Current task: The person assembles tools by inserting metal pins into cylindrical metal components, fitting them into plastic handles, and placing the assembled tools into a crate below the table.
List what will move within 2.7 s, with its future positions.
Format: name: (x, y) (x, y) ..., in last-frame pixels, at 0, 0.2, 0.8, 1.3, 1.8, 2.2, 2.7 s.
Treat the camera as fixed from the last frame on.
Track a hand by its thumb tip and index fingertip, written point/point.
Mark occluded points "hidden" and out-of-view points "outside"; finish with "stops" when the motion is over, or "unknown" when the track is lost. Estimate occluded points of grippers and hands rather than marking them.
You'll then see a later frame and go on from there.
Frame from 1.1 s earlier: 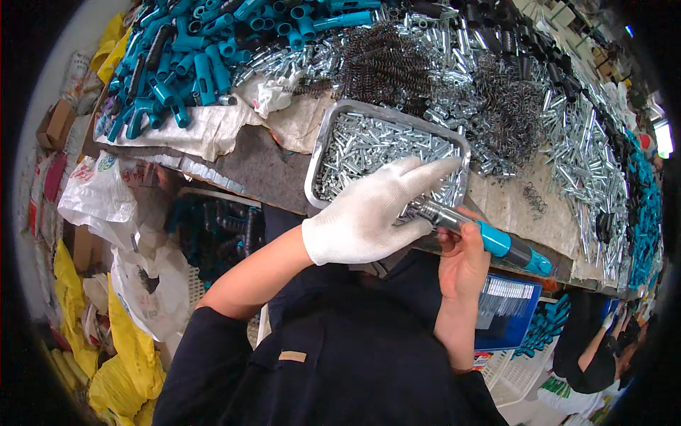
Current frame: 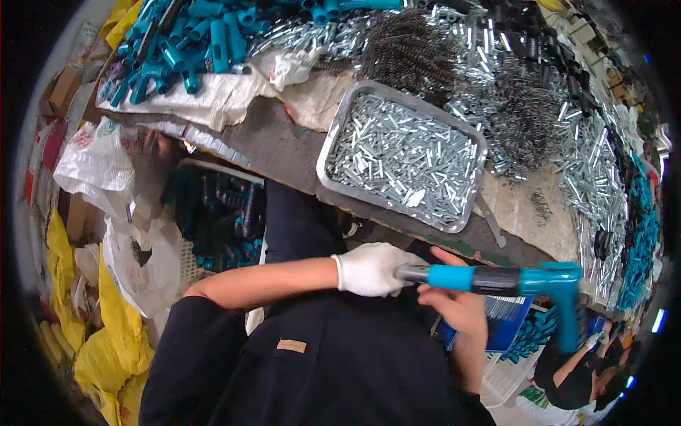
teal and black tool with metal barrel: (494, 280) (433, 263) (387, 239) (356, 231) (362, 235) (377, 245) (398, 260)
left hand: (404, 277)/(417, 264) (363, 247)/(362, 245) (360, 206)/(363, 197) (363, 213)/(364, 206) (398, 244)/(388, 229) (394, 236)/(377, 222) (394, 266)/(380, 256)
right hand: (436, 283)/(443, 256) (474, 299)/(458, 283) (389, 254)/(398, 244) (364, 243)/(374, 231) (369, 236)/(378, 226) (369, 229)/(374, 224) (390, 234)/(378, 231)

